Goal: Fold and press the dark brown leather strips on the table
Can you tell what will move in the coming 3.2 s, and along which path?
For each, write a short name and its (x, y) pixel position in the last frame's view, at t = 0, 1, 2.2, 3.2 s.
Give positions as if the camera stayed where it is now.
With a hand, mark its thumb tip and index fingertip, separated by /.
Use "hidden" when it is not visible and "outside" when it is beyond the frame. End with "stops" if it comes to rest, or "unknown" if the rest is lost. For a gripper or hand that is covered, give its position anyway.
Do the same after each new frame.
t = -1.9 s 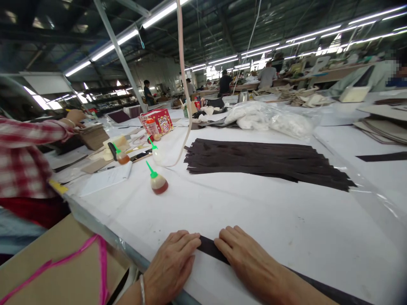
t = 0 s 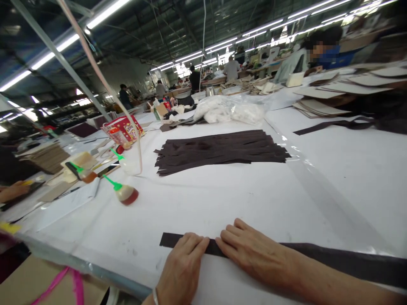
dark brown leather strip: (254, 251) (292, 266) (329, 276) (343, 285)
left hand: (199, 252)/(214, 240) (205, 250)/(229, 242) (296, 268)/(315, 268) (373, 293)/outside
right hand: (230, 249)/(223, 249) (315, 269)/(309, 277) outside/(404, 292) outside

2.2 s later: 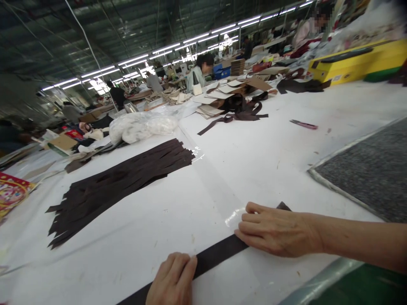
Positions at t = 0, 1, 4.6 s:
dark brown leather strip: (205, 260) (212, 261) (120, 176)
left hand: (187, 271)/(201, 258) (234, 248)/(253, 232) unknown
right hand: (250, 238)/(240, 237) (297, 227)/(286, 225) (173, 156)/(160, 149)

